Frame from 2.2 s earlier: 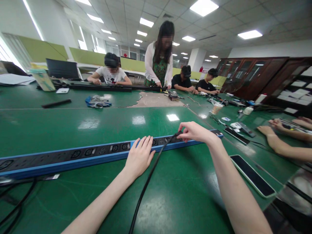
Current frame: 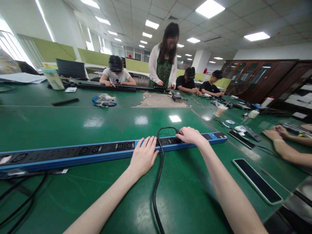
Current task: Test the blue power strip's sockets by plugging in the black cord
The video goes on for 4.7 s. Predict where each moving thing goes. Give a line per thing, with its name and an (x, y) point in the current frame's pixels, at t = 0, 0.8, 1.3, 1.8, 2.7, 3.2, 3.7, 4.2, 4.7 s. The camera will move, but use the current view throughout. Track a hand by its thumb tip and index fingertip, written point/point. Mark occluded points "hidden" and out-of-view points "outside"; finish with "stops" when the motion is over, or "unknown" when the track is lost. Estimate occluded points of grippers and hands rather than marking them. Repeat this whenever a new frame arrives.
black power cord with plug: (161, 166) (162, 164) (161, 165) (161, 163) (162, 163) (161, 163) (163, 159) (162, 163) (170, 164)
right hand: (177, 135)/(182, 137) (177, 134)/(182, 138) (177, 135)/(182, 138) (178, 135)/(183, 139) (178, 134)/(182, 137) (178, 133)/(181, 138) (186, 126)/(190, 130) (190, 129)/(189, 130) (197, 123)/(199, 122)

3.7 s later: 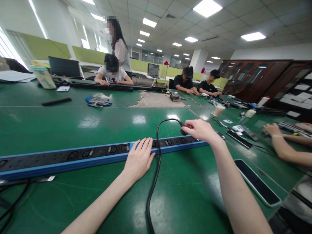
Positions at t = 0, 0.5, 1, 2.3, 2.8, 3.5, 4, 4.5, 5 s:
black power cord with plug: (159, 162) (159, 167) (167, 167) (168, 169) (166, 171) stops
right hand: (183, 127)/(188, 131) (187, 131)/(187, 131) (195, 125)/(197, 122) (193, 140)/(194, 136) (190, 138)/(196, 142) stops

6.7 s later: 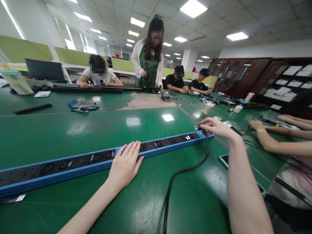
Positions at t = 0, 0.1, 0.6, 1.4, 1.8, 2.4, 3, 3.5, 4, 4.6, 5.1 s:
black power cord with plug: (178, 172) (179, 171) (184, 173) (187, 173) stops
right hand: (201, 127)/(201, 125) (202, 130)/(203, 130) (202, 133)/(203, 133) (199, 135)/(197, 133) (199, 136)/(198, 133) (198, 135)/(198, 133) stops

